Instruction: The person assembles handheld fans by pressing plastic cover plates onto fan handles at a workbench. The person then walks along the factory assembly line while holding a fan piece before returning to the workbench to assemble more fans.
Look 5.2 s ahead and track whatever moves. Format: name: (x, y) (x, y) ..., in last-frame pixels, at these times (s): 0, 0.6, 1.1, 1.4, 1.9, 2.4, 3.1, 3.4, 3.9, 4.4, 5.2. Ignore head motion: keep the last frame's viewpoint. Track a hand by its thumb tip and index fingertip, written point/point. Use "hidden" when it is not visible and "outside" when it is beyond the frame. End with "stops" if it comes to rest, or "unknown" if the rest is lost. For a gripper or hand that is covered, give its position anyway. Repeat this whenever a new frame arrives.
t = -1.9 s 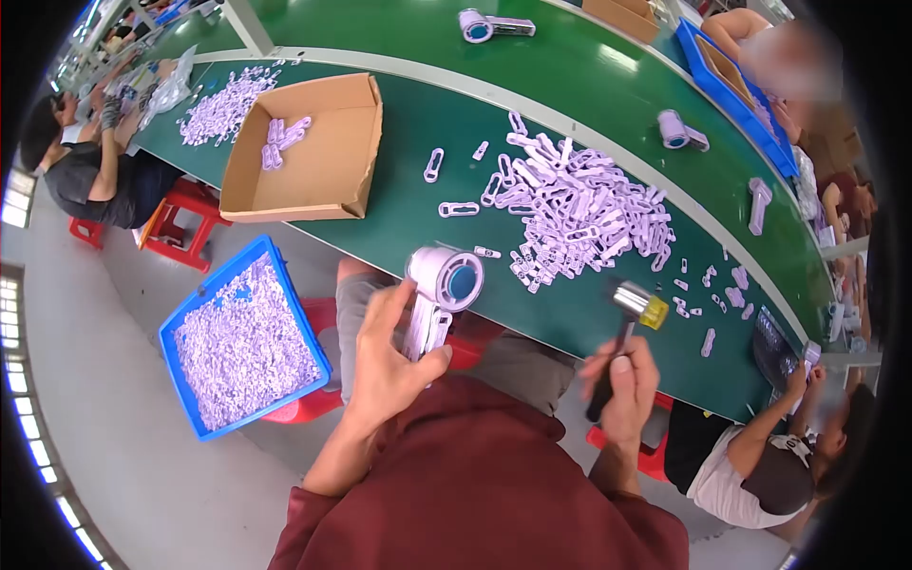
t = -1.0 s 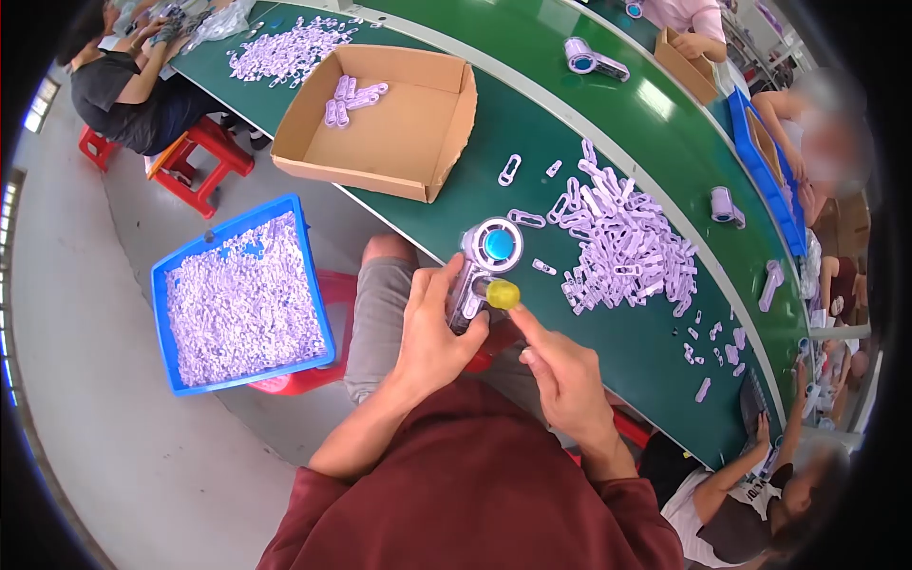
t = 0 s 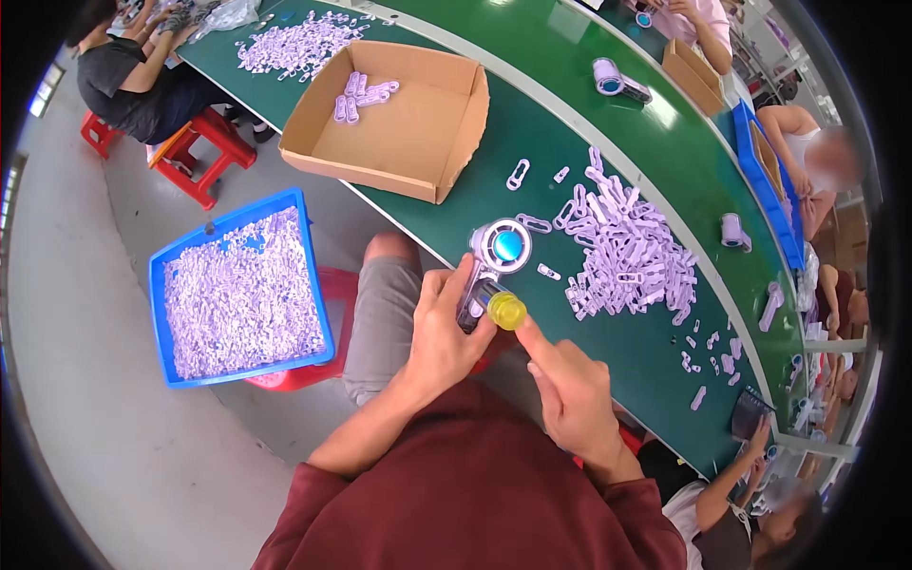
lilac handheld fan: (493, 265) (496, 263) (493, 263) (514, 268) (683, 257) (730, 189) (732, 212) stops
yellow-tipped mallet with black handle: (513, 316) (512, 333) (567, 325) (659, 351) (665, 368) stops
lilac handheld fan: (734, 232) (734, 232) (734, 232) (734, 232) (734, 232) (808, 280) (638, 437) (657, 425) (582, 403) (415, 305) (311, 326)
lilac handheld fan: (617, 81) (617, 81) (617, 81) (617, 81) (617, 81) (617, 81) (672, 130) (624, 99) (530, 122) (512, 132) (512, 132)
left hand: (486, 314)/(468, 260) (490, 313)/(470, 256) (490, 308)/(470, 267) (492, 303)/(473, 267) (636, 282)/(611, 244) (692, 195)/(687, 169) (657, 140)/(672, 113) (617, 130)/(634, 88) (553, 163)/(552, 130) (432, 332)/(445, 301) (315, 334)/(332, 335)
right hand: (534, 356)/(518, 311) (539, 375)/(527, 337) (594, 363)/(607, 323) (672, 375)/(683, 359) (760, 294)/(765, 278) (761, 290)/(773, 277) (631, 462)/(623, 443) (629, 443)/(629, 425) (553, 449)/(558, 387) (413, 378)/(423, 324) (367, 108)/(378, 101)

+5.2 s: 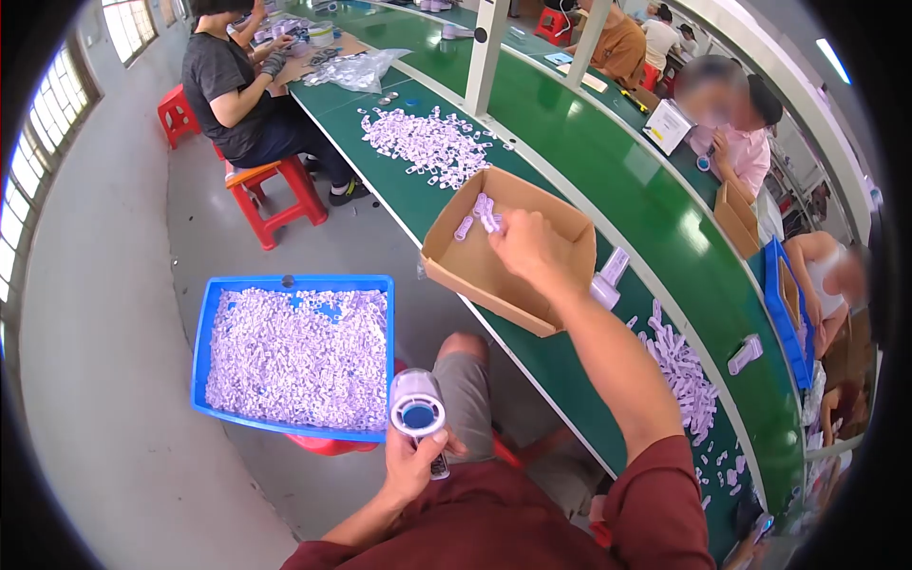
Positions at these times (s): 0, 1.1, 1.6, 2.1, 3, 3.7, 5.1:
lilac handheld fan: (420, 419) (529, 430) (530, 426) (535, 433) (533, 437) stops
lilac plastic cover plate: (493, 227) (552, 462) (555, 458) (551, 463) (542, 466) stops
left hand: (443, 430)/(447, 432) (538, 471)/(529, 422) (535, 474)/(519, 418) (533, 476)/(529, 416) (532, 476)/(522, 416) (528, 486)/(528, 429) (554, 488)/(537, 417)
right hand: (495, 237)/(504, 231) (562, 461)/(559, 443) (563, 459)/(561, 441) (555, 465)/(553, 459) (547, 465)/(547, 464) (545, 474)/(528, 434) (534, 474)/(527, 439)

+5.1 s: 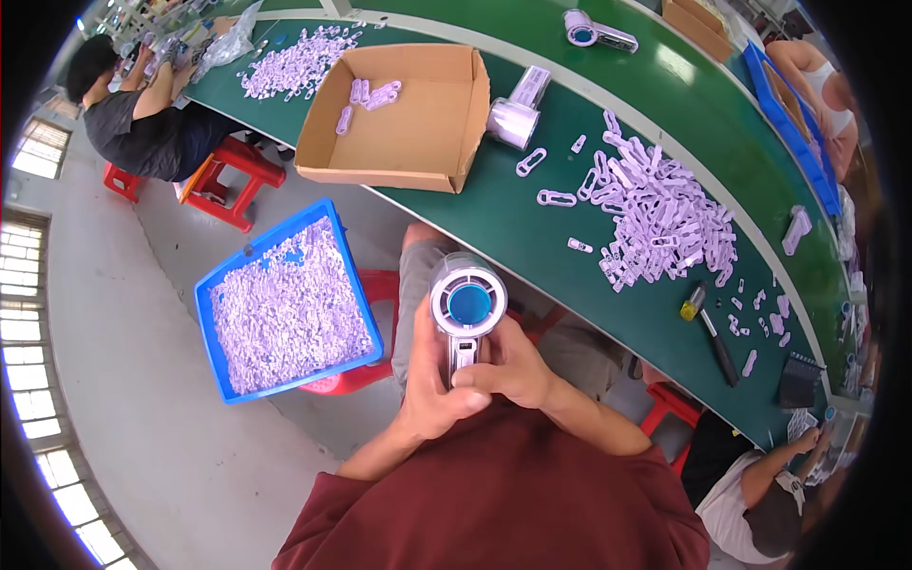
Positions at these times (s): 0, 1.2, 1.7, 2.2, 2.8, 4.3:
lilac handheld fan: (466, 319) (462, 312) (474, 320) (495, 332) (650, 275) (798, 216)
lilac handheld fan: (596, 31) (596, 31) (596, 31) (596, 31) (596, 31) (640, 98)
lilac plastic cover plate: (465, 358) (466, 353) (475, 359) (487, 368) hidden hidden
left hand: (482, 381)/(456, 290) (509, 382)/(464, 295) (515, 382)/(467, 291) (507, 374)/(487, 299) (607, 366)/(582, 240) (542, 218)/(532, 197)
right hand: (458, 366)/(448, 320) (456, 380)/(446, 310) (472, 362)/(456, 318) (515, 353)/(477, 320) (615, 318)/(610, 252) (662, 154)/(683, 143)

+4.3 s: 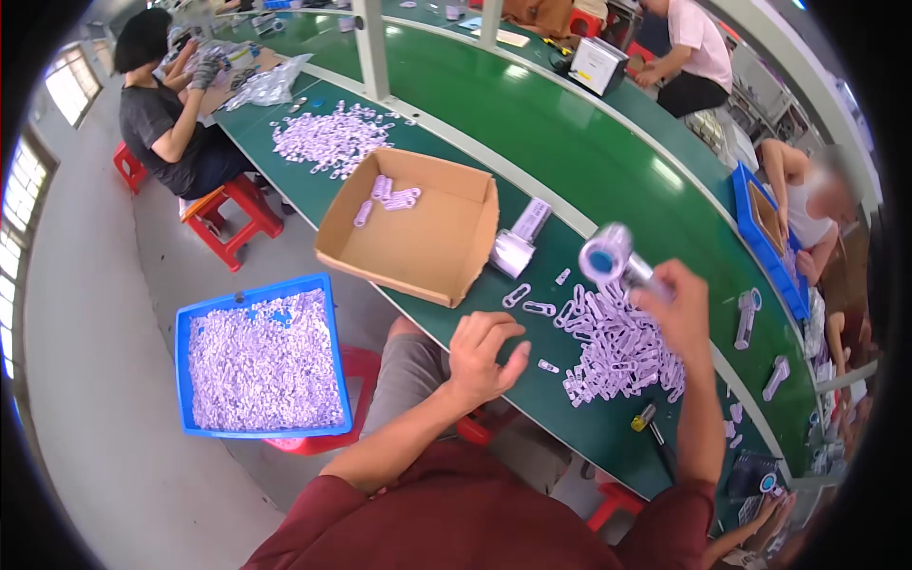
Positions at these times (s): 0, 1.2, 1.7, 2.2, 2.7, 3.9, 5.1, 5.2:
lilac handheld fan: (621, 262) (442, 474) (439, 473) (376, 436) (379, 407) (443, 418) (456, 433) (457, 433)
lilac plastic cover plate: hidden (399, 222) (416, 232) (421, 238) (421, 448) (462, 459) stops
left hand: (522, 344)/(517, 326) (439, 489)/(451, 459) (434, 491)/(442, 473) (400, 446)/(403, 451) (402, 442)/(395, 407) (448, 463)/(430, 407) (456, 470)/(435, 409) (454, 470)/(433, 411)
right hand: (632, 298)/(652, 287) (406, 217)/(406, 218) (427, 227)/(423, 224) (433, 247)/(435, 232) (438, 451)/(426, 437) (471, 458)/(463, 443) (470, 461)/(471, 446) (469, 459)/(470, 446)

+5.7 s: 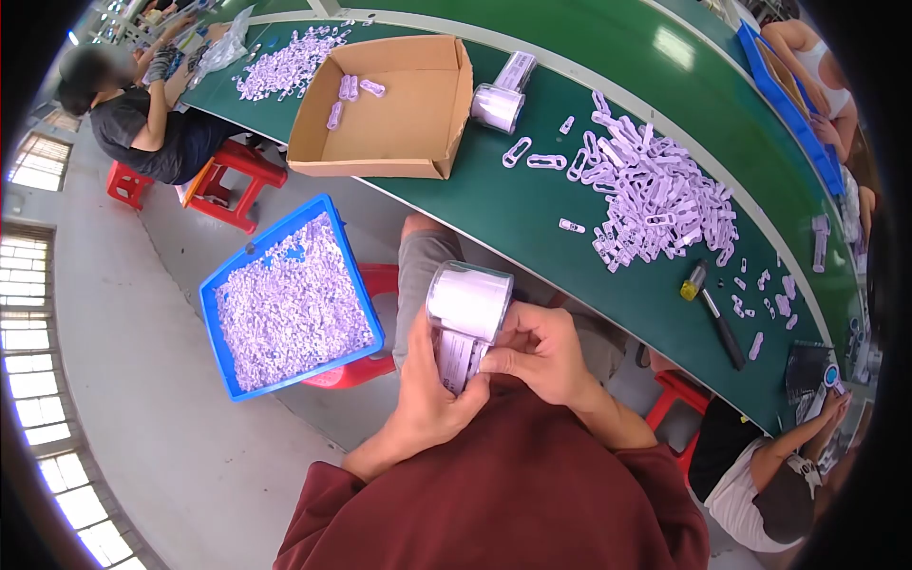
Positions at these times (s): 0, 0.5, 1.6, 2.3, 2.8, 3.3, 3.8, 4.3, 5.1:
lilac handheld fan: (465, 321) (497, 339) (486, 334) (475, 321) (467, 317) (480, 338) (474, 324) (468, 326) (467, 328)
lilac plastic cover plate: (477, 359) (489, 381) hidden (477, 364) stops
left hand: (480, 372)/(437, 297) (498, 397)/(483, 322) (488, 373)/(472, 317) (506, 397)/(471, 301) (501, 386)/(469, 300) (503, 396)/(476, 316) (510, 409)/(472, 300) (502, 396)/(474, 305) (442, 378)/(473, 296)
right hand: (484, 360)/(487, 333) (494, 388)/(474, 309) (468, 370)/(459, 332) (461, 391)/(456, 309) (462, 381)/(452, 310) (465, 379)/(461, 336) (468, 380)/(456, 311) (464, 385)/(456, 312) (469, 376)/(458, 310)

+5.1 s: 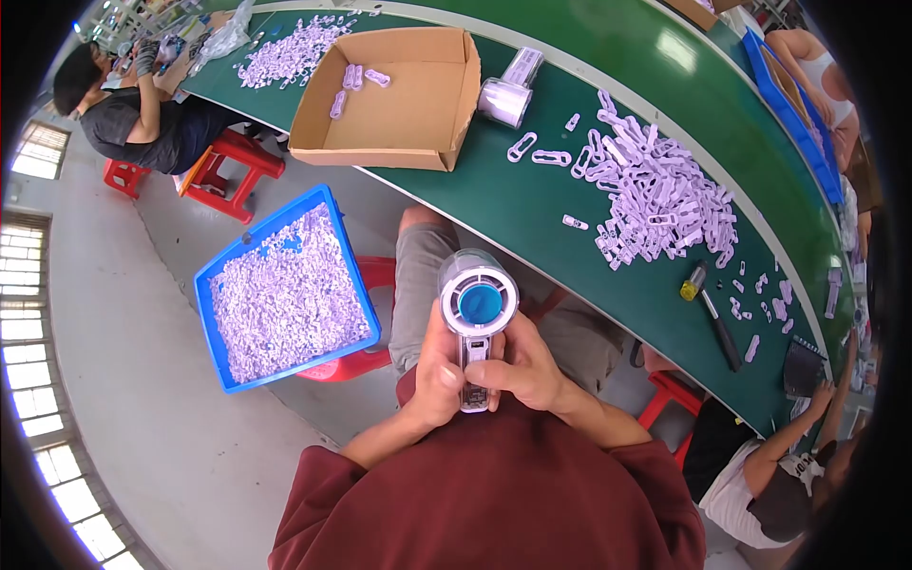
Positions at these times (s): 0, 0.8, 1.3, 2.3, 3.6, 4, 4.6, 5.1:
lilac handheld fan: (510, 91) (510, 91) (510, 91) (510, 91) (301, 315) (253, 226) (245, 432) (253, 499)
lilac handheld fan: (477, 321) (479, 317) (600, 231) (749, 127) (749, 127) (749, 127) hidden hidden
left hand: (448, 372)/(477, 290) (442, 337)/(496, 313) (565, 336)/(554, 260) (531, 195)/(529, 184) (325, 309)/(305, 283) (289, 211)/(293, 221) (289, 439)/(288, 460) (286, 489)/(300, 506)
right hand: (472, 370)/(461, 304) (475, 368)/(474, 315) (589, 283)/(580, 208) (559, 63)/(516, 50) (386, 94)/(405, 81) (384, 81)/(390, 72) (381, 75)/(387, 70) (379, 71)/(388, 65)

